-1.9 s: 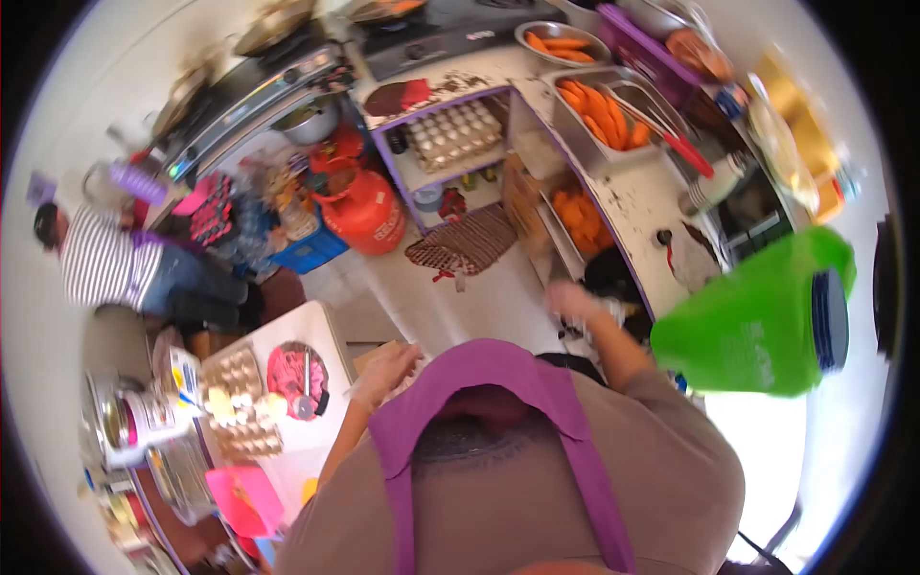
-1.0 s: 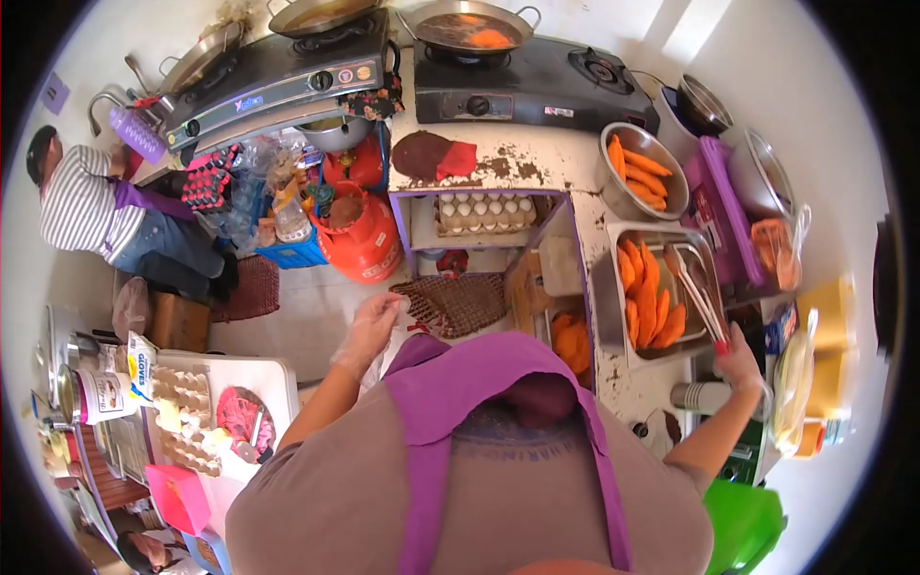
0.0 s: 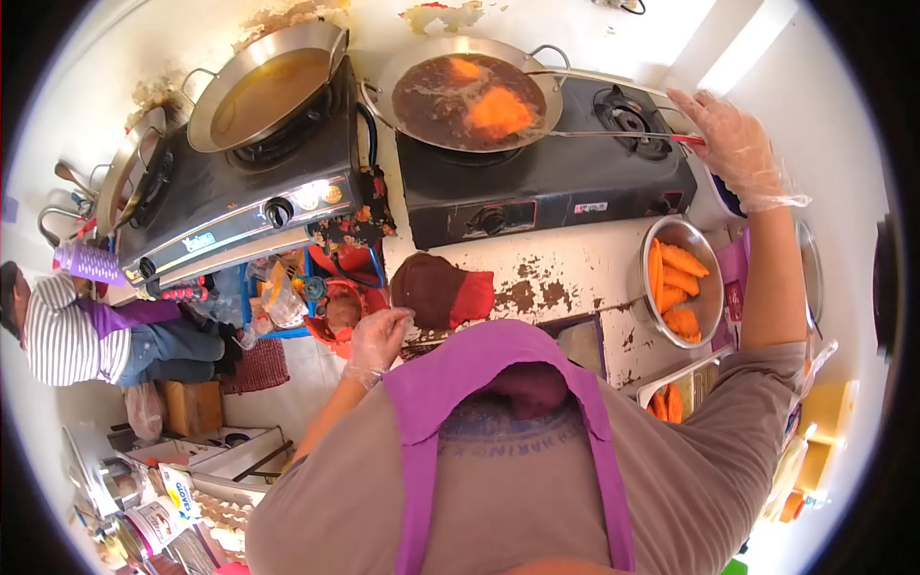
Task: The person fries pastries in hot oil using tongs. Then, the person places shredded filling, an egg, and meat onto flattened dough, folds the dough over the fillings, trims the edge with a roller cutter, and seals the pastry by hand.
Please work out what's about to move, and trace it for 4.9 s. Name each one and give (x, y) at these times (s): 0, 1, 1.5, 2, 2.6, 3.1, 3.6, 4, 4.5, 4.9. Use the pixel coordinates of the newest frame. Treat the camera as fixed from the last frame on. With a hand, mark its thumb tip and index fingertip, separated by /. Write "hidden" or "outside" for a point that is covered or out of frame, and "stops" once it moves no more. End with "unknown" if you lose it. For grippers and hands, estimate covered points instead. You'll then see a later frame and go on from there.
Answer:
metal tongs with red handles: (625, 111) (530, 102) (550, 98) (556, 97) (553, 103) (549, 82) (540, 76) (565, 88) (574, 97) (584, 71)
orange fried pastry: (499, 112) (497, 109) (487, 107) (492, 101) (483, 110) (476, 105) (460, 103) (473, 105) (470, 102) (449, 97)
left hand: (407, 318)/(408, 314) (406, 289)/(406, 284) (403, 285)/(404, 280) (407, 284)/(406, 279) (403, 287)/(404, 281) (405, 287)/(405, 282) (396, 293)/(398, 286) (399, 287)/(400, 283) stops
right hand: (699, 132)/(675, 86) (616, 118)/(588, 87) (614, 112)/(592, 81) (638, 108)/(611, 78) (636, 111)/(601, 78) (621, 71)/(591, 50) (615, 60)/(581, 40) (647, 70)/(613, 53) (656, 91)/(619, 65) (671, 89)/(633, 46)

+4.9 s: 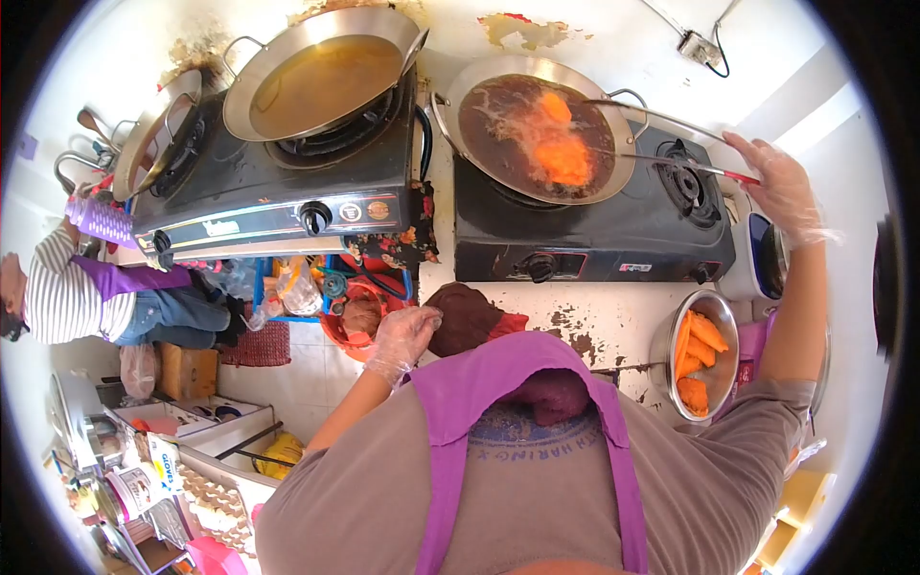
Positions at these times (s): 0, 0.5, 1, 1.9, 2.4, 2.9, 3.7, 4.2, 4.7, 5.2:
metal tongs with red handles: (673, 141) (631, 122) (586, 122) (589, 80) (621, 65) (629, 177) (596, 174) (621, 168) (612, 178) (635, 188)
orange fried pastry: (562, 160) (562, 160) (562, 160) (562, 160) (562, 160) (562, 160) (541, 152) (542, 150) (538, 160) (533, 160)
orange fried pastry: (552, 109) (552, 109) (532, 118) (523, 103) (549, 106) stops
left hand: (436, 321)/(436, 316) (432, 324)/(432, 318) (430, 322)/(432, 316) (414, 313)/(415, 306) (416, 311)/(417, 302) (426, 315)/(426, 310) (430, 325)/(431, 319) stops
right hand: (753, 185)/(730, 132) (712, 151)/(678, 109) (662, 148)/(630, 109) (664, 70)/(632, 51) (694, 77)/(665, 54) (706, 221)/(688, 162) (658, 220)/(650, 183) (688, 204)/(681, 172) (689, 212)/(673, 178) (720, 232)/(703, 183)

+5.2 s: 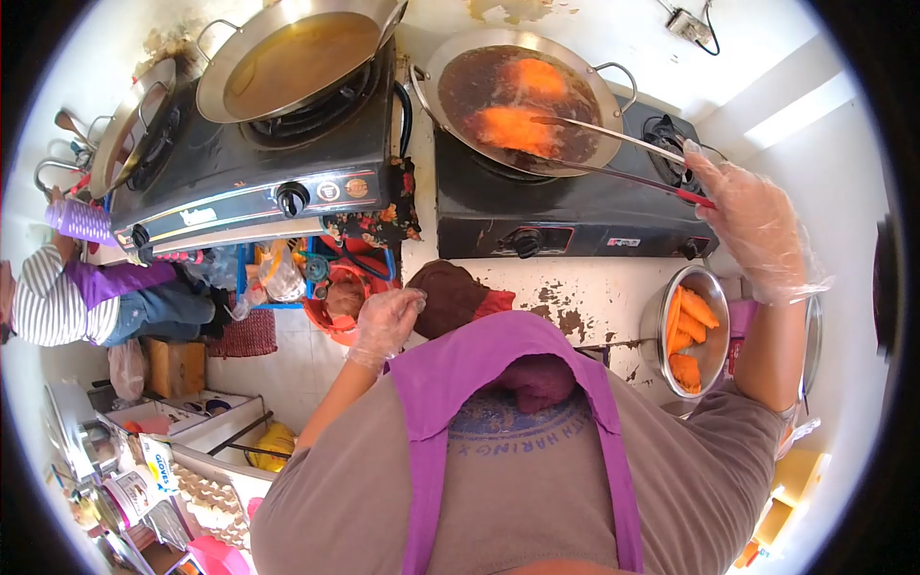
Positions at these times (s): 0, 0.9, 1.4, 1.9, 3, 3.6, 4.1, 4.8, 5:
metal tongs with red handles: (625, 158) (572, 160) (577, 156) (591, 164) (589, 166) (596, 174) (590, 156) (598, 173) (595, 170)
orange fried pastry: (517, 131) (539, 131) stops
left hand: (419, 305)/(419, 297) (422, 301)/(422, 296) (421, 303)/(424, 297) (427, 302)/(428, 295) (434, 318)/(436, 310) (432, 311)/(433, 305) stops
right hand: (715, 205)/(697, 154) (643, 205)/(638, 177) (646, 211)/(642, 177) (655, 225)/(651, 206) (647, 210)/(641, 185) (646, 214)/(640, 190) (650, 208)/(644, 183) (665, 218)/(657, 190) (660, 215)/(651, 188)

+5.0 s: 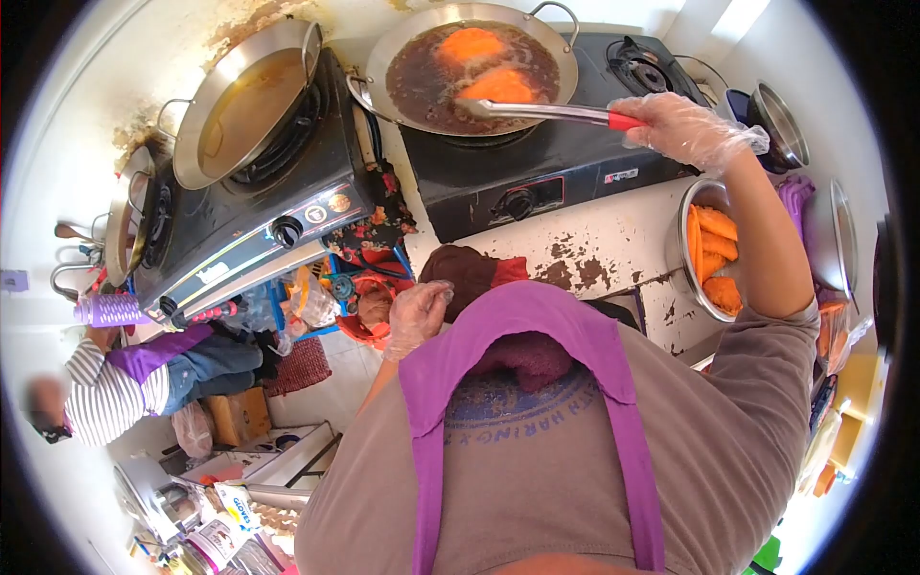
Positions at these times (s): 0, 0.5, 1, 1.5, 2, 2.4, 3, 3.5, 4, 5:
metal tongs with red handles: (551, 111) (579, 81) (558, 90) (554, 88) (547, 95) (550, 94) (551, 42) (535, 56) (541, 112) (543, 125)
orange fried pastry: (497, 88) (497, 88) (497, 88) (480, 94) (473, 106) (476, 103) (463, 67) (474, 51) (474, 80) (447, 99)
right hand: (632, 134)/(615, 109) (671, 109)/(652, 61) (648, 92)/(614, 61) (640, 101)/(614, 69) (648, 109)/(615, 77) (645, 110)/(618, 78) (629, 38)/(607, 9) (613, 80)/(605, 65) (599, 154)/(597, 160) (610, 125)/(610, 171)

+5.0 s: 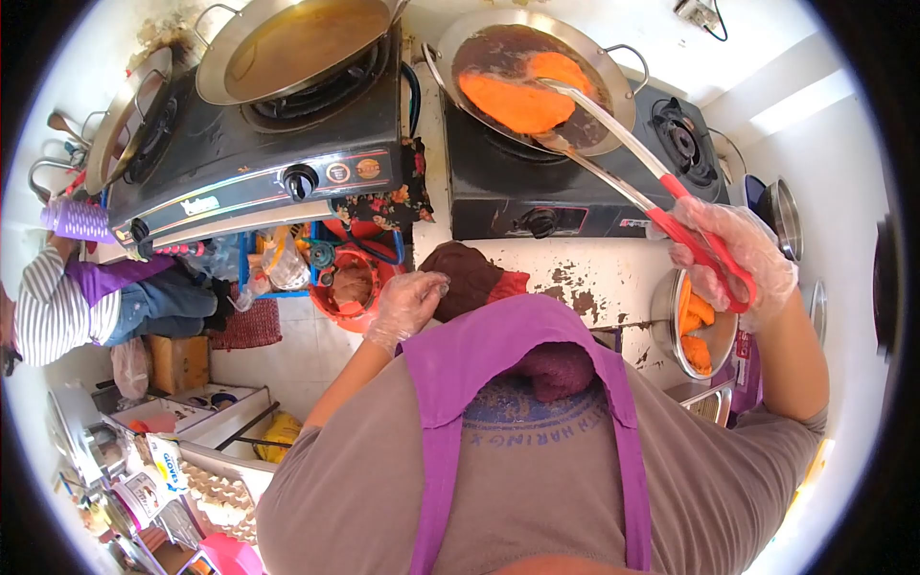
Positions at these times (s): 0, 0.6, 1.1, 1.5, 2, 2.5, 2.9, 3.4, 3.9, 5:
metal tongs with red handles: (632, 170) (664, 155) (636, 189) (685, 271) (708, 465) (696, 473) (691, 474) (674, 494) hidden hidden
left hand: (441, 289)/(441, 284) (452, 292)/(454, 287) (455, 310)/(458, 303) (478, 316)/(482, 311) (539, 365)/(543, 363) (538, 446)/(543, 442) (481, 475)/(487, 472) (373, 528)/(373, 525) outside/(359, 574) outside
right hand: (693, 194)/(673, 229) (699, 248)/(706, 217) (655, 271)/(672, 240) (657, 351)/(656, 319) (685, 516)/(696, 506) (685, 512)/(701, 499) (684, 504)/(696, 493) (686, 483)/(706, 462) (398, 469)/(383, 442) outside

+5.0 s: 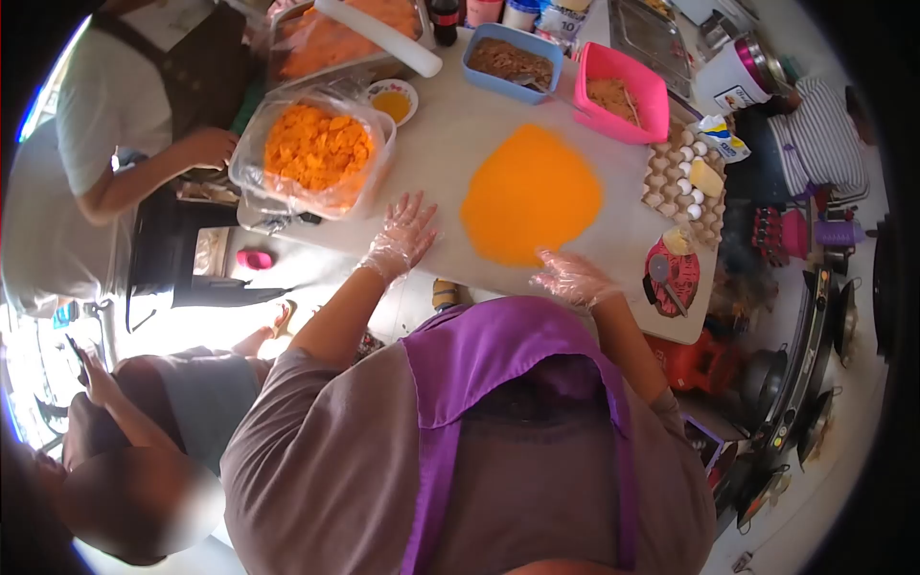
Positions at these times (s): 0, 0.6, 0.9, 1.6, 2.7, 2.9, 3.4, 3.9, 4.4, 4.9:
handful of shredded filling: hidden hidden hidden hidden hidden hidden hidden (630, 96) (631, 107) (524, 199)
right hand: (538, 279)/(544, 255) (641, 113)/(641, 103) (602, 111)/(605, 100) (604, 107)/(600, 98) (616, 92)/(615, 82) (602, 111)/(596, 100) (597, 109)/(595, 95) (624, 84)/(633, 83) (638, 100)/(637, 92) (515, 209)/(516, 198)

